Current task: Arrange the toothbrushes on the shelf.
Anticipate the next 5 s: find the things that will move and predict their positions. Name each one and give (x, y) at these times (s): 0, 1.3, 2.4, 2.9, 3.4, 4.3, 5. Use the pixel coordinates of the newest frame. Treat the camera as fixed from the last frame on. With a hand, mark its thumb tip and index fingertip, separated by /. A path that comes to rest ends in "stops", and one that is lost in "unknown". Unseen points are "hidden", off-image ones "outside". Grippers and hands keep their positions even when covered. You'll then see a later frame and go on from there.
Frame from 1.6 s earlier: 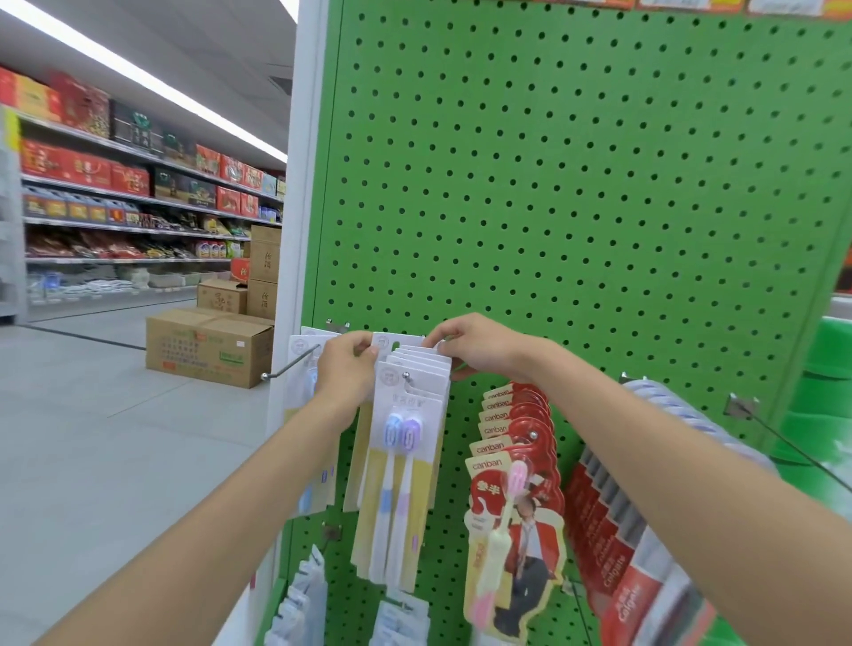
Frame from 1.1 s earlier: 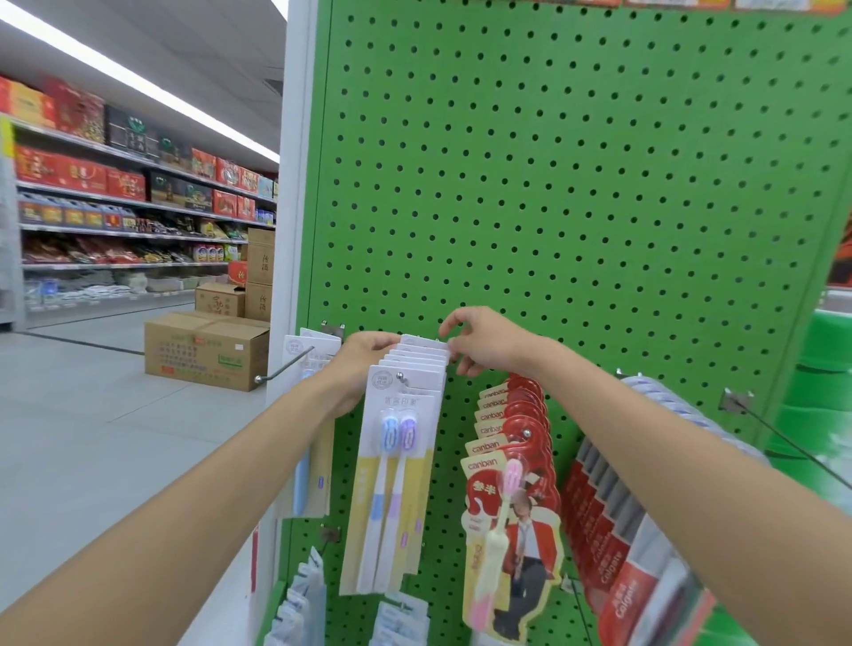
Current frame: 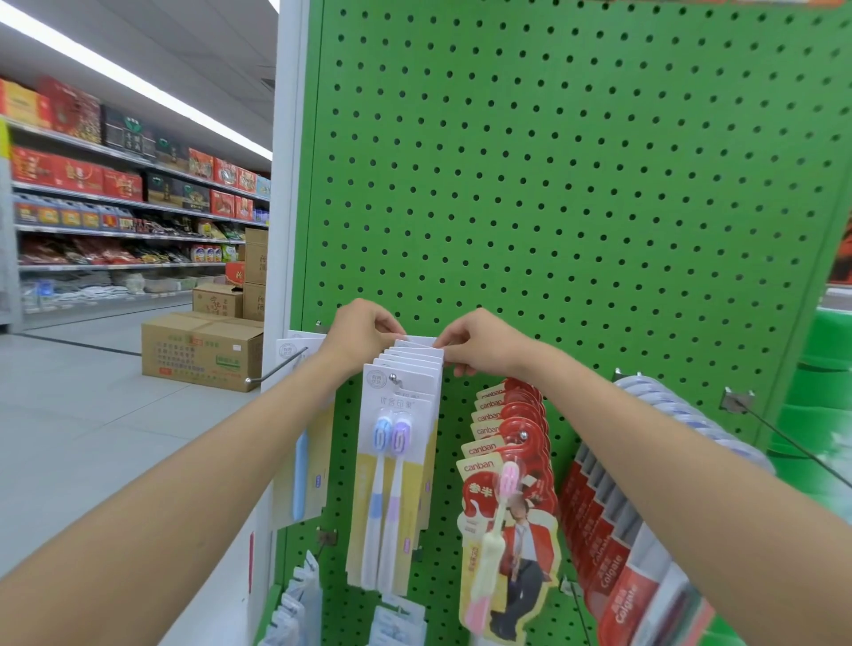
white and yellow twin toothbrush pack: (433, 433) (323, 500) outside outside outside outside outside
left hand: (404, 340)/(404, 342) (315, 385)/(327, 400) (356, 641)/outside outside (275, 636)/(269, 621) (310, 643)/(268, 580) outside
right hand: (445, 354)/(436, 357) (427, 332)/(411, 328) outside outside outside outside outside

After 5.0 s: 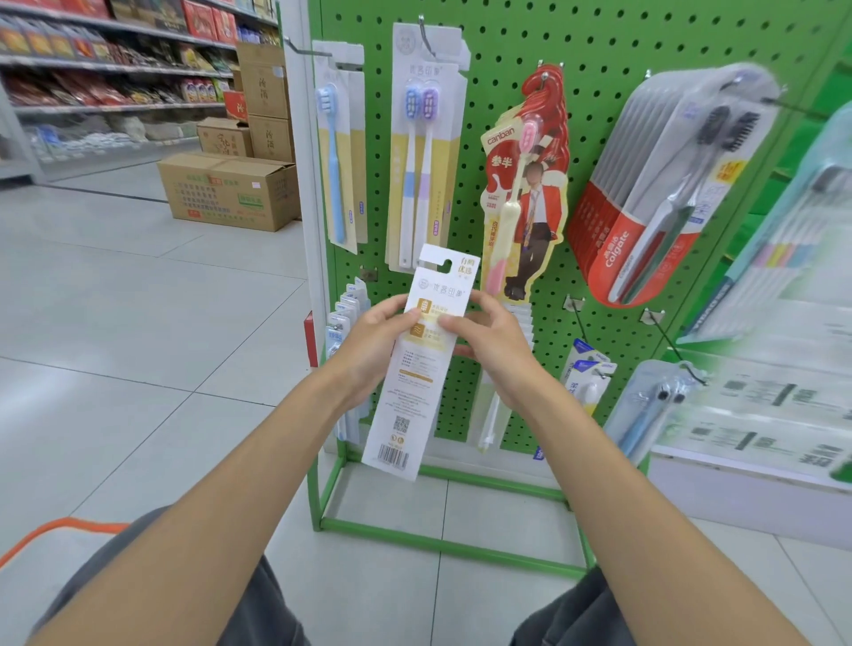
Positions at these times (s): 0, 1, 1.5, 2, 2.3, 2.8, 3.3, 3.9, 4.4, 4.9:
white and yellow twin toothbrush pack: (419, 364) (425, 375) (398, 329) (349, 175) (371, 149) (387, 160) (380, 161) (381, 148) (385, 149) (435, 60)
left hand: (418, 315)/(433, 302) (439, 331)/(442, 312) (395, 261)/(405, 256) (328, 93)/(322, 106) (350, 73)/(344, 91) (387, 78)/(393, 98) (383, 78)/(385, 94) (378, 55)/(389, 71) (396, 66)/(410, 60) (419, 83)/(429, 74)
right hand: (442, 319)/(447, 295) (466, 310)/(446, 313) (431, 277)/(419, 268) (435, 4)/(460, 16) outside (452, 42)/(437, 64) (459, 62)/(440, 70) (460, 63)/(441, 69) (464, 64)/(453, 59) (466, 57)/(460, 65)

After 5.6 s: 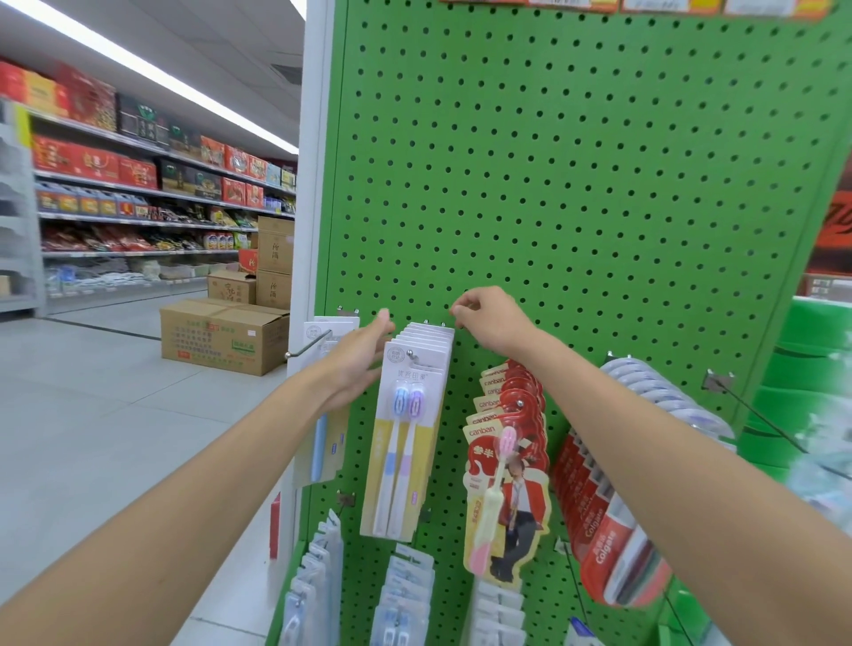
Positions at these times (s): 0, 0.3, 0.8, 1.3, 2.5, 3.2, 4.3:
red Canban pink toothbrush pack: (505, 497) (505, 497) (505, 497) (522, 484) outside outside outside
left hand: (393, 317)/(400, 331) (409, 305)/(423, 291) (482, 382)/(502, 371) (506, 390)/(522, 376) (469, 604)/(480, 601) (474, 612)/(465, 614) outside
right hand: (458, 308)/(451, 315) (460, 319)/(449, 318) (552, 391)/(531, 384) (556, 385)/(546, 393) (516, 584)/(498, 596) outside outside/(563, 616)

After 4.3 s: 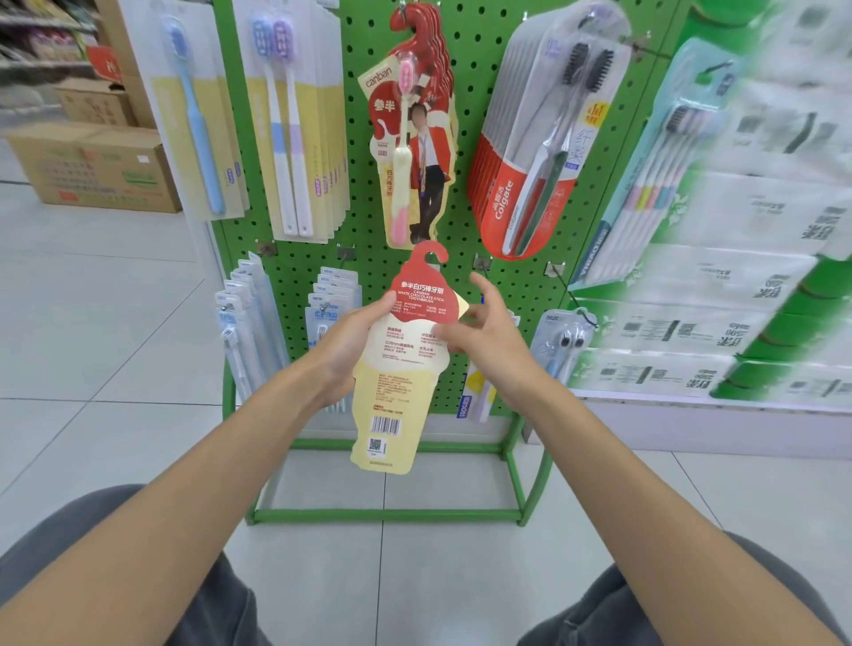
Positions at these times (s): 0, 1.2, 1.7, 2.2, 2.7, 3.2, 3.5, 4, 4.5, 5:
red Canban pink toothbrush pack: (406, 362) (420, 223) (396, 154) (412, 132) (405, 144) (405, 170) (406, 174) (409, 149) stops
red Canban pink toothbrush pack: hidden hidden hidden hidden (443, 128) (466, 158) (458, 163) (481, 220) (428, 324) (405, 357)
left hand: (397, 297)/(422, 312) (401, 195)/(392, 154) (371, 133)/(355, 89) (379, 7)/outside (411, 10)/outside (408, 6)/outside (413, 20)/outside (426, 125)/(430, 122) (422, 256)/(429, 261) (396, 291)/(405, 291)
right hand: (431, 328)/(467, 274) (450, 168)/(458, 130) (415, 96)/(422, 41) outside (418, 16)/(418, 25) (465, 1)/outside (485, 13)/(469, 12) (506, 80)/(488, 68) (453, 218)/(439, 206) (432, 262)/(421, 272)

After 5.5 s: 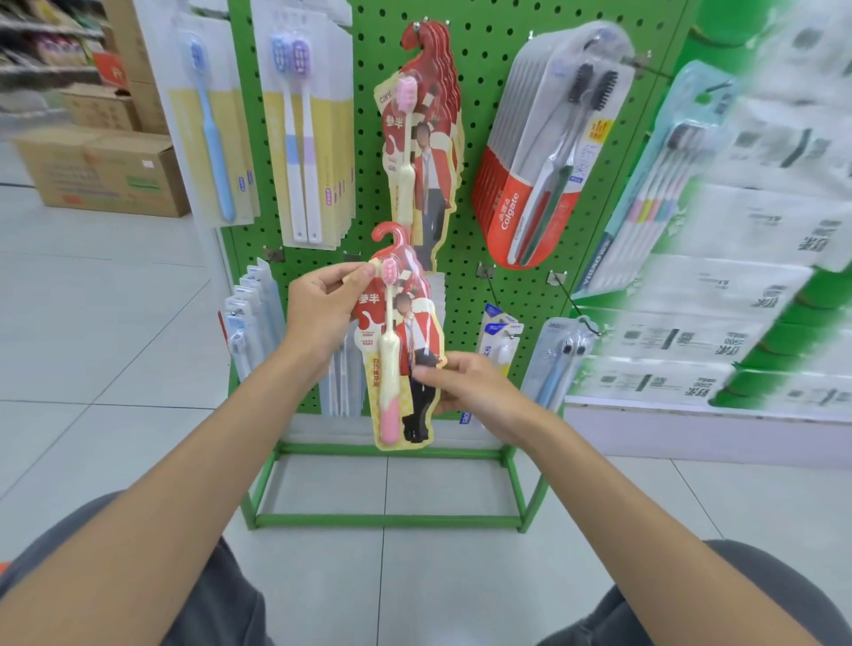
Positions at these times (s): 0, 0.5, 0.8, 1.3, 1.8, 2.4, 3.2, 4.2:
red Canban pink toothbrush pack: (418, 160) (418, 160) (418, 160) (418, 160) (418, 160) (418, 160) (421, 181) (422, 190)
red Canban pink toothbrush pack: (401, 342) (390, 321) (391, 302) (396, 330) (415, 369) (438, 367) (512, 95) (474, 151)
left hand: (370, 268)/(376, 269) (396, 257)/(370, 229) (385, 263)/(366, 216) (373, 282)/(383, 252) (409, 318)/(421, 292) (456, 351)/(438, 274) (419, 51)/(414, 18) (417, 27)/(415, 24)
right hand: (413, 376)/(410, 384) (405, 398)/(393, 379) (390, 394)/(406, 303) (390, 384)/(401, 332) (468, 288)/(464, 289) (457, 288)/(440, 300) outside (465, 38)/(444, 2)

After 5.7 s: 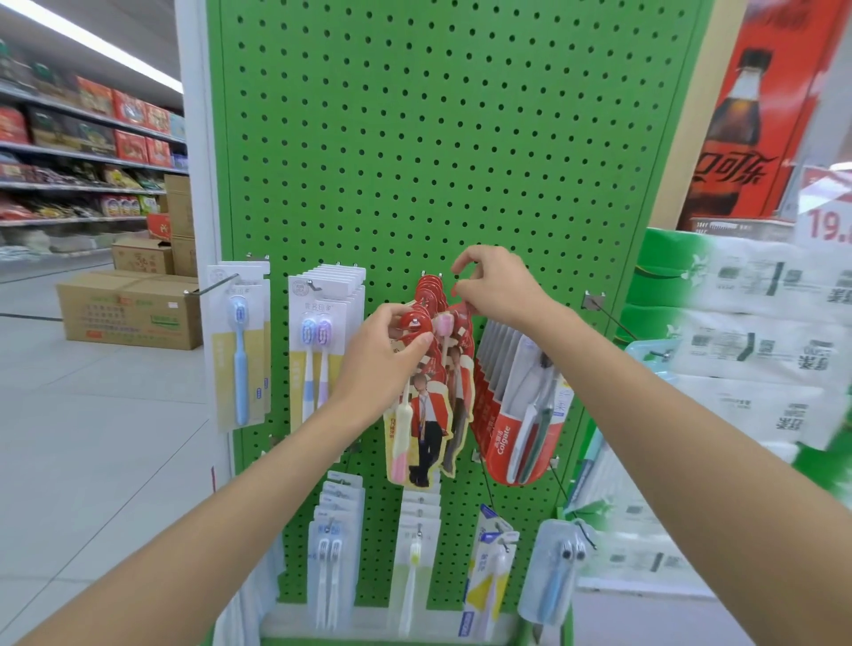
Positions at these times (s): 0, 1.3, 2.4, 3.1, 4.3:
red Canban pink toothbrush pack: (457, 386) (424, 599) (380, 595) (390, 581) (410, 621)
left hand: (428, 330)/(414, 308) (424, 527)/(426, 524) (345, 510)/(361, 512) (382, 532)/(369, 488) (401, 554)/(417, 546)
right hand: (463, 287)/(453, 275) (444, 496)/(440, 489) outside outside/(423, 546) (444, 548)/(440, 535)

